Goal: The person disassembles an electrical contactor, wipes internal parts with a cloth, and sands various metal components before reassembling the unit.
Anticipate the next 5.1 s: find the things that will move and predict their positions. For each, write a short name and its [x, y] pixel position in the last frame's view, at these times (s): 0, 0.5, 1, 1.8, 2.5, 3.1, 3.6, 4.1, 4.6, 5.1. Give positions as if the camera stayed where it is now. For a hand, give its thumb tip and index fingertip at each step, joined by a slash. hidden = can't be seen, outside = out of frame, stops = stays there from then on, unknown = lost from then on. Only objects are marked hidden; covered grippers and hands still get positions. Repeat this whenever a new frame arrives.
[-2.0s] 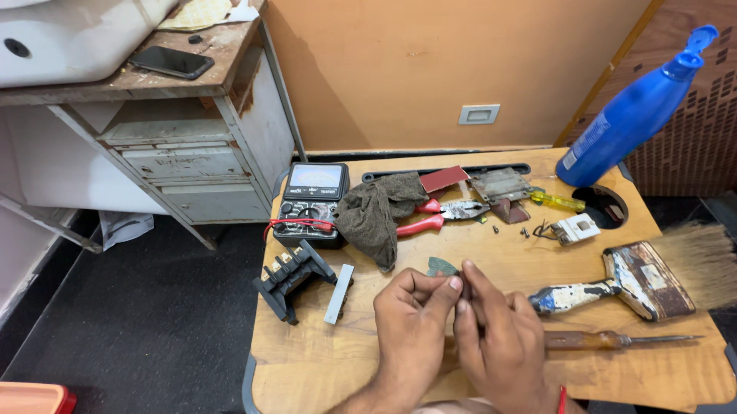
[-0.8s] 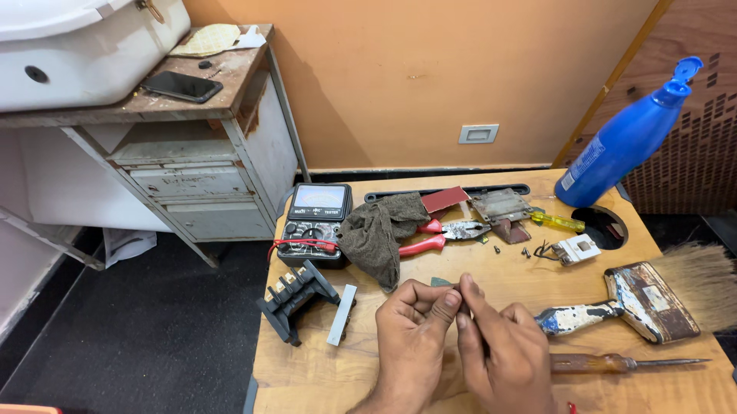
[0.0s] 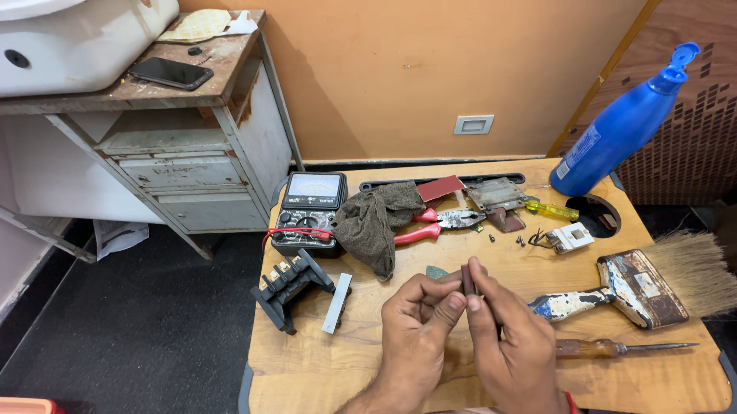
small metal contact bracket: [463, 290] [466, 297] [463, 286] [466, 280] [465, 293] [430, 270] [442, 274] [449, 274] [462, 282] [458, 276]
folded brown sandpaper strip: [469, 281] [474, 276] [470, 286] [474, 267] [469, 266] [438, 273] [475, 267] [460, 260] [474, 259] [467, 272]
left hand: [463, 299]/[460, 297] [463, 306]/[460, 304] [463, 298]/[461, 295] [461, 291]/[460, 287] [461, 294]/[461, 290] [424, 272]/[423, 276] [426, 272]/[427, 273] [440, 287]/[440, 281] [452, 292]/[454, 287] [450, 283]/[451, 282]
right hand: [473, 299]/[478, 262] [475, 292]/[484, 258] [474, 301]/[483, 269] [478, 283]/[484, 252] [472, 279]/[476, 254] [446, 283]/[443, 258] [486, 282]/[477, 249] [462, 281]/[470, 250] [473, 280]/[482, 250] [472, 284]/[483, 259]

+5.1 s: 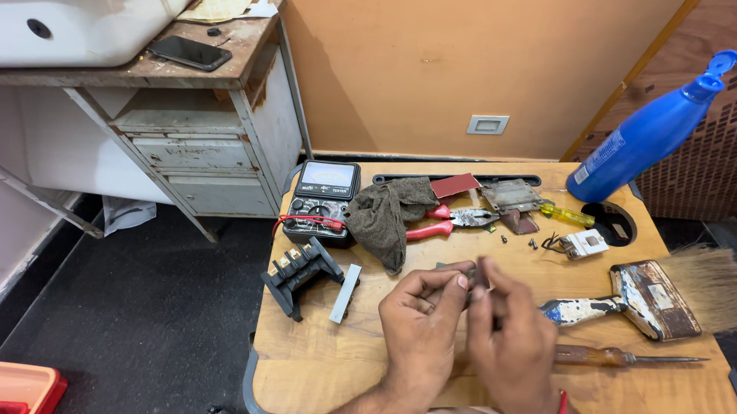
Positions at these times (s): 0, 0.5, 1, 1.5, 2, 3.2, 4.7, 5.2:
small metal contact bracket: [471, 277] [476, 273] [484, 273] [484, 274] [476, 266] [483, 268] [496, 280] [497, 278]
folded brown sandpaper strip: [480, 274] [484, 276] [494, 271] [494, 273] [484, 269] [491, 272] [507, 276] [512, 259]
left hand: [462, 284]/[463, 283] [465, 280]/[467, 277] [475, 282]/[474, 278] [477, 285]/[476, 283] [469, 274]/[469, 271] [474, 276]/[474, 273] [483, 281]/[485, 279] [483, 278]/[483, 279]
right hand: [484, 286]/[498, 262] [488, 287]/[504, 261] [497, 288]/[515, 263] [497, 288]/[512, 265] [488, 283]/[501, 259] [491, 280]/[504, 256] [504, 292]/[515, 267] [506, 282]/[519, 256]

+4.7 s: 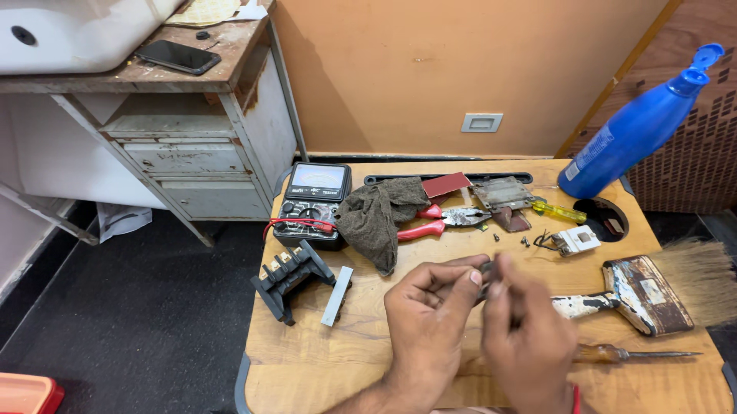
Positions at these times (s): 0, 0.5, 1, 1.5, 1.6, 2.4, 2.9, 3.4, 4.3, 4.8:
small metal contact bracket: [485, 275] [485, 273] [488, 252] [484, 254] [479, 250] [476, 263] [473, 286] [468, 279] [478, 288] [475, 298]
folded brown sandpaper strip: [495, 271] [500, 254] [484, 268] [480, 270] [478, 265] [490, 255] [481, 266] [482, 271] [485, 276] [476, 276]
left hand: [471, 276]/[474, 274] [471, 273]/[472, 274] [465, 261]/[460, 250] [460, 261]/[449, 250] [456, 258]/[443, 246] [464, 278]/[437, 259] [469, 284]/[465, 288] [462, 277]/[464, 284] [474, 288]/[472, 298] [474, 291]/[467, 301]
right hand: [493, 287]/[503, 262] [495, 277]/[507, 251] [486, 281]/[495, 254] [486, 282]/[491, 256] [484, 278]/[489, 253] [489, 276]/[497, 244] [483, 283]/[479, 268] [483, 292]/[502, 243] [489, 290]/[490, 254] [487, 296]/[485, 266]

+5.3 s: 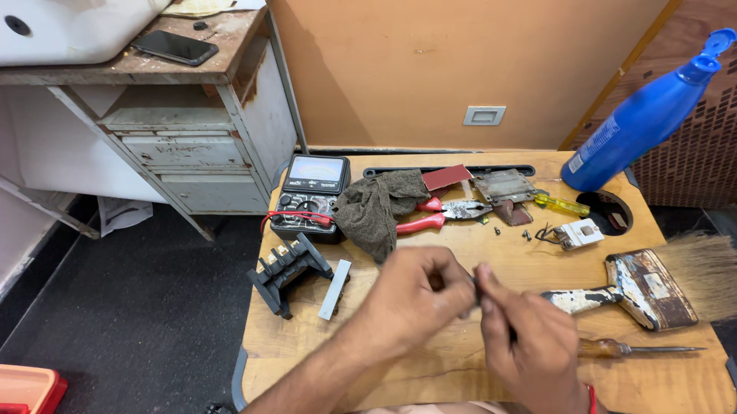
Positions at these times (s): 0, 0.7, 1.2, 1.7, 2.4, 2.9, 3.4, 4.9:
small metal contact bracket: [473, 294] [474, 289] [472, 298] [456, 284] [471, 301] [473, 280] stops
folded brown sandpaper strip: [478, 284] [478, 267] [472, 268] [469, 297] [488, 256] [491, 276] [486, 273] [467, 305]
left hand: [469, 289]/[460, 300] [468, 282]/[464, 292] [467, 288]/[460, 301] [455, 279]/[452, 293] [465, 293]/[460, 305] [463, 279]/[467, 281] [464, 287]/[466, 290] [440, 281]/[469, 261]
right hand: [488, 293]/[486, 264] [489, 286]/[487, 254] [481, 286]/[477, 256] [481, 304]/[475, 276] [504, 267]/[486, 243] [494, 299]/[502, 252] [486, 293]/[498, 254] [474, 325]/[481, 296]

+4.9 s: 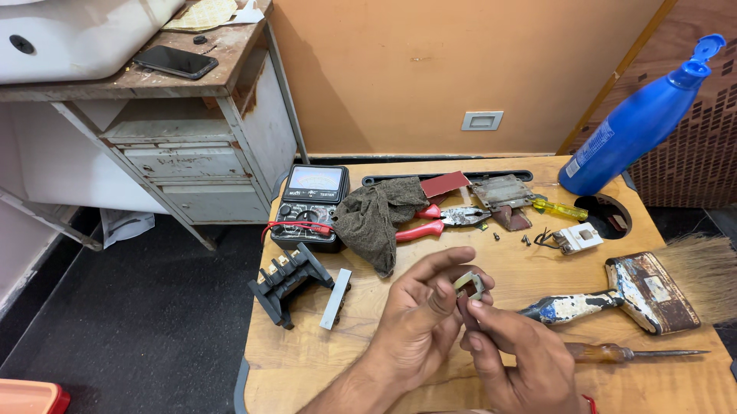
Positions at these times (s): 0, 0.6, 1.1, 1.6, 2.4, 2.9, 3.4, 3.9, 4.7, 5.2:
small metal contact bracket: [470, 286] [476, 290] [479, 295] [465, 306] [472, 288] [481, 293] [464, 311] [474, 294] [467, 282] [450, 275]
folded brown sandpaper strip: [466, 310] [470, 311] [469, 310] [468, 275] [461, 306] [467, 306] [471, 278] [464, 300] [460, 298] [466, 301]
left hand: [438, 287]/[468, 267] [450, 305]/[477, 283] [449, 304]/[481, 295] [446, 294]/[477, 291] [441, 288]/[474, 280] [442, 297]/[479, 284] [443, 300]/[471, 292] [444, 295]/[473, 295] [433, 280]/[466, 285] [422, 273]/[456, 255]
right hand: [474, 330]/[480, 301] [476, 319]/[481, 298] [479, 317]/[482, 296] [477, 304]/[482, 280] [470, 317]/[474, 303] [476, 316]/[475, 298] [481, 303]/[483, 277] [473, 315]/[477, 298] [464, 318]/[469, 294] [475, 316]/[482, 286]

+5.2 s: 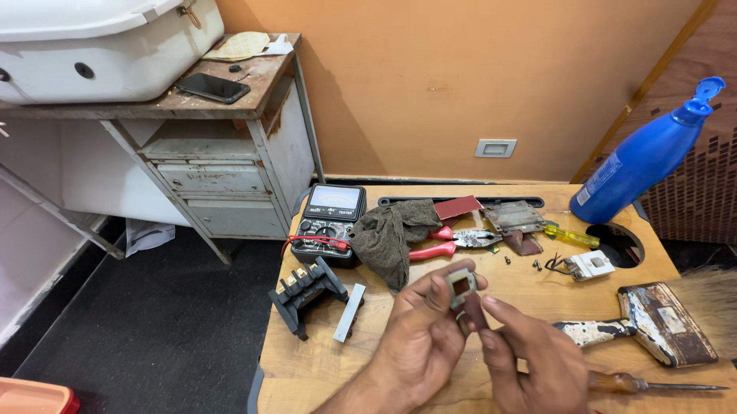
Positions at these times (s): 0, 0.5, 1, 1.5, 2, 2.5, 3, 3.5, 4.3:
small metal contact bracket: [462, 286] [468, 284] [455, 290] [463, 293] [463, 301] [463, 308] [463, 309] [475, 302] [473, 297]
folded brown sandpaper strip: [477, 313] [463, 304] [494, 311] [461, 300] [464, 303] [475, 315] [478, 300] [486, 296] [472, 318]
left hand: [436, 282]/[468, 268] [438, 292]/[471, 280] [427, 287]/[463, 264] [446, 298]/[470, 288] [446, 306]/[450, 301] [451, 298]/[447, 295] [455, 287]/[456, 306] [475, 318]/[480, 301] [456, 314]/[474, 289]
right hand: [485, 328]/[493, 299] [470, 318]/[473, 288] [494, 326]/[494, 297] [470, 312]/[475, 284] [476, 321]/[473, 289] [490, 328]/[475, 300] [487, 321]/[489, 289] [491, 317]/[495, 285] [484, 326]/[483, 300]

